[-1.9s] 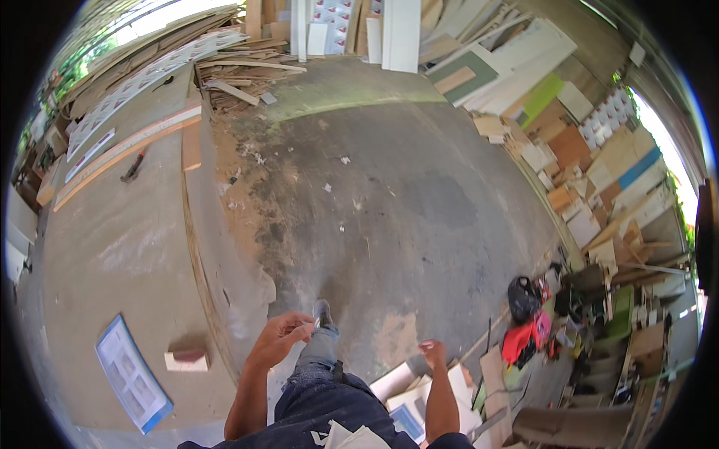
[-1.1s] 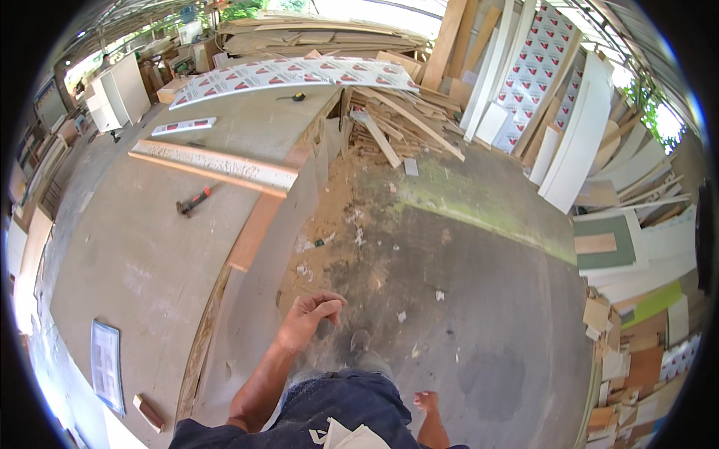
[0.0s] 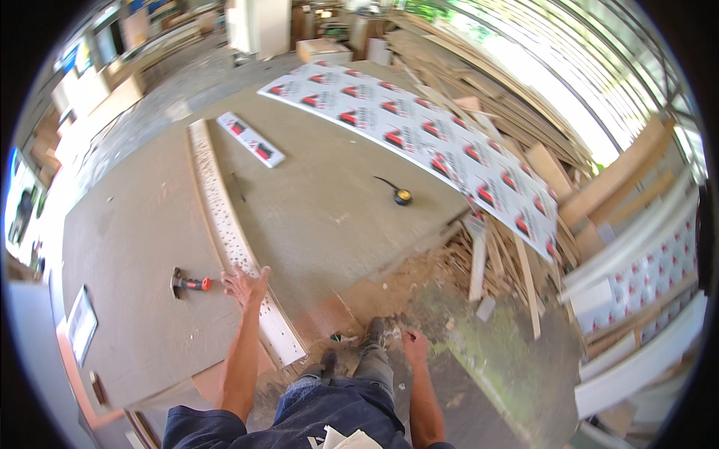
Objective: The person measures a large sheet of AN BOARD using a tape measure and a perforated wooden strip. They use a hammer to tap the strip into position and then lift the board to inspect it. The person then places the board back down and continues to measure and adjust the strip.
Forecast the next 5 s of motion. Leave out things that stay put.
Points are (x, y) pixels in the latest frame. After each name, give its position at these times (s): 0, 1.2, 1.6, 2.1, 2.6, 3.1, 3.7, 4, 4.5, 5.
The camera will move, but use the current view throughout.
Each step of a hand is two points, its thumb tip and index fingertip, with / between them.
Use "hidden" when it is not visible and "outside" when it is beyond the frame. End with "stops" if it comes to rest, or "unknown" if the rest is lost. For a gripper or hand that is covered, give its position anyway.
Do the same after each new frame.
narrow white AN BOARD offcut: (250, 139) (262, 139) (308, 177) (317, 248) (387, 334) (365, 372) (414, 293) (451, 284) (485, 285) (474, 269)
left hand: (265, 273)/(235, 265) (272, 279)/(243, 269) (266, 277)/(238, 271) (320, 373)/(293, 373) (444, 432)/(446, 436) (379, 368)/(374, 357) (335, 332)/(329, 331) (341, 318)/(346, 316) (352, 306)/(354, 307) (353, 329)/(353, 329)
right hand: (405, 333)/(405, 333) (283, 160)/(285, 140) (341, 206)/(339, 177) (378, 259)/(357, 231) (439, 300)/(414, 294) (428, 339)/(397, 327) (464, 283)/(452, 266) (493, 282)/(493, 276) (487, 307)/(491, 310) (492, 298)/(497, 286)

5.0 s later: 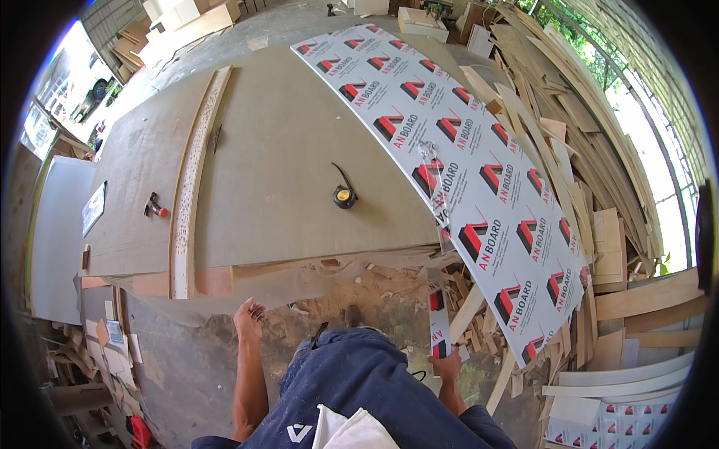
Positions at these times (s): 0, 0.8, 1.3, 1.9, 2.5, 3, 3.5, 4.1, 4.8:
narrow white AN BOARD offcut: (438, 314) (320, 282) (310, 234) stops
black and yellow tape measure: (344, 196) (344, 196) (344, 196) (353, 234) (373, 305) (367, 310) (363, 308) (367, 294) (227, 273)
left hand: (249, 300)/(253, 300) (298, 299)/(297, 259) (286, 251)/(282, 226) (347, 222)/(353, 225) (357, 218)/(356, 217) (358, 222)/(357, 221) (356, 220)/(357, 221) (326, 231)/(327, 231) (220, 260)/(225, 263)
right hand: (430, 358)/(450, 348) (396, 295)/(385, 267) (357, 208)/(361, 177) (356, 238)/(358, 222) (365, 304)/(381, 297) (356, 310)/(374, 304) (348, 308)/(370, 305) (350, 292)/(385, 281) (349, 241)/(359, 210)

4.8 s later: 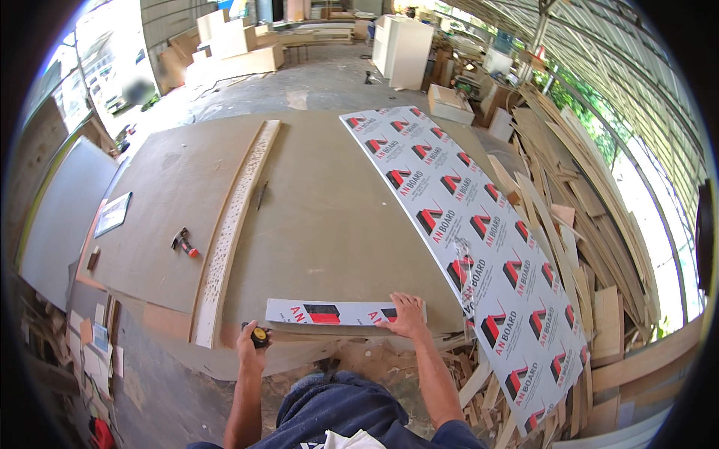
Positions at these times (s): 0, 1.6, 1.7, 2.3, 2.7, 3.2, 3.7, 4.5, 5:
narrow white AN BOARD offcut: (345, 313) (407, 268) stops
black and yellow tape measure: (258, 336) (203, 342) (203, 341) (191, 341) (186, 349) (190, 344) (184, 333) (178, 348) (177, 354)
perforated wooden strip with T crosspiece: (230, 224) (234, 233) (233, 233) (217, 231) (204, 222) (216, 220) (211, 221) (208, 226) (205, 233)
claw hammer with red and black handle: (184, 244) (184, 244) (184, 244) (184, 244) (184, 244) (198, 246) (181, 237) (234, 265) (223, 258)
left hand: (252, 322)/(255, 325) (217, 343)/(199, 325) (217, 343)/(200, 325) (202, 339)/(202, 332) (191, 333)/(196, 333) (198, 334)/(205, 325) (195, 336)/(206, 325) (184, 347)/(198, 340) (182, 361)/(196, 353)
right hand: (381, 322)/(393, 296) (275, 341)/(280, 341) (274, 340)/(280, 341) (239, 335)/(249, 336) (174, 305)/(184, 306) (203, 258)/(207, 250) (189, 241)/(198, 249) (239, 263)/(232, 268) (222, 252)/(217, 257)

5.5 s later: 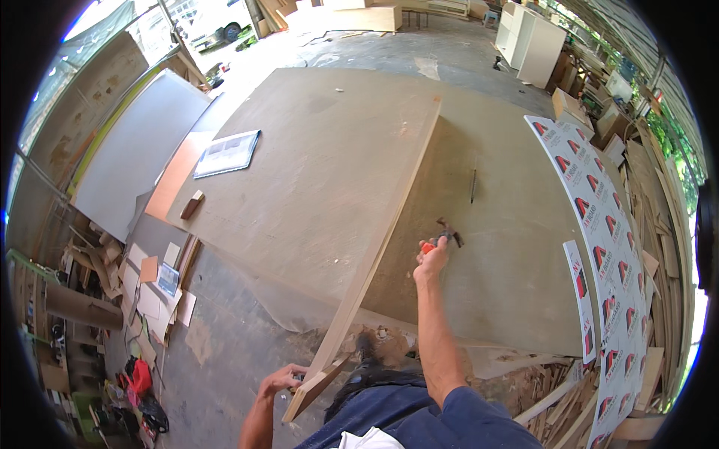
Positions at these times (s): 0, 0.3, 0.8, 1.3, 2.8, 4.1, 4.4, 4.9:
black and yellow tape measure: (297, 379) (281, 407) (280, 403) hidden (327, 363) (358, 357) stops
perforated wooden strip with T crosspiece: (384, 233) (379, 248) (352, 251) (366, 214) (391, 217) (420, 214) stops
claw hammer with red and black handle: (440, 239) (430, 226) (402, 211) (397, 281) (409, 262) (435, 248) (436, 252) (452, 286)
left hand: (300, 386)/(315, 375) (284, 416)/(298, 403) (281, 412)/(295, 401) (303, 352)/(313, 346) (330, 345)/(327, 343) (363, 341)/(363, 345) stops
right hand: (446, 236)/(431, 239) (434, 219)/(422, 223) (411, 208)/(401, 217) (400, 280)/(390, 287) (397, 270)/(403, 274) (422, 263)/(438, 258) (425, 263)/(439, 262) (446, 292)/(453, 300)

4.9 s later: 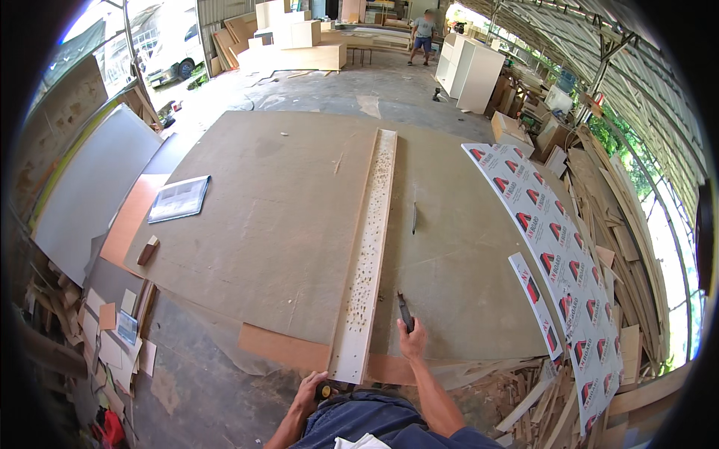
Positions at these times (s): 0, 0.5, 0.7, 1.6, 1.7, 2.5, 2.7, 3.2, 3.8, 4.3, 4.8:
black and yellow tape measure: (324, 392) (321, 392) (312, 387) (247, 369) (244, 370) (365, 336) (378, 338) (386, 333) (454, 333) (436, 323) (430, 323)
perforated wooden strip with T crosspiece: (368, 249) (372, 250) (360, 248) (291, 237) (296, 226) stops
claw hammer with red and black handle: (406, 313) (398, 334) (385, 330) (338, 319) (370, 321) (445, 321) stops
left hand: (325, 373)/(328, 377) (322, 373)/(323, 379) (310, 370)/(313, 376) (235, 351)/(242, 354) (230, 352)/(237, 356) (351, 321)/(354, 320) (365, 327)/(365, 326) (360, 324)/(353, 319) (221, 248)/(224, 245) (376, 305)/(377, 303) (368, 302)/(372, 302)
right hand: (401, 319)/(409, 326) (399, 339)/(406, 349) (387, 336)/(392, 345) (335, 328)/(345, 323) (368, 332)/(379, 326) (356, 350)/(367, 318) (370, 349)/(377, 324) (380, 341)/(383, 328) (446, 332)/(447, 330) (431, 319)/(431, 319) (426, 320)/(426, 322)

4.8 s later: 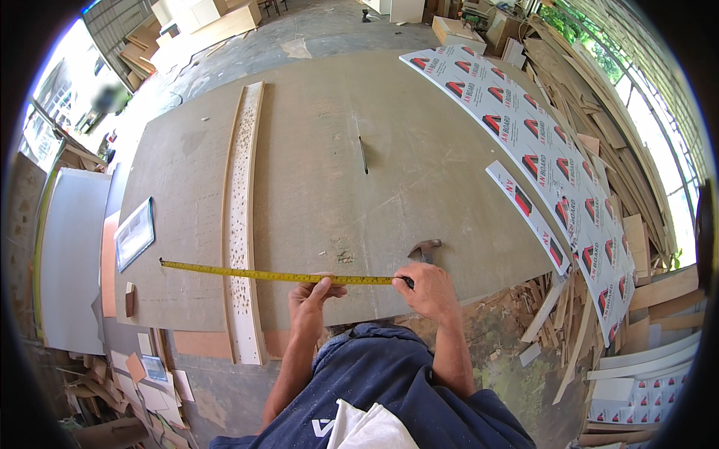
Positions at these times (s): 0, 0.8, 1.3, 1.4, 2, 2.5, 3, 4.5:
black and yellow tape measure: (404, 282) (397, 285) (392, 287) (390, 288) (386, 291) stops
left hand: (327, 280)/(332, 277) (326, 283)/(334, 281) (364, 289)/(369, 289) (370, 290)/(375, 290) (369, 293)/(373, 292) (368, 294)/(372, 293) (367, 294)/(372, 293) (362, 291)/(369, 291)
right hand: (398, 280)/(400, 280) (388, 284)/(392, 282) (383, 286)/(389, 284) (381, 287)/(387, 284) (377, 290)/(383, 287) stops

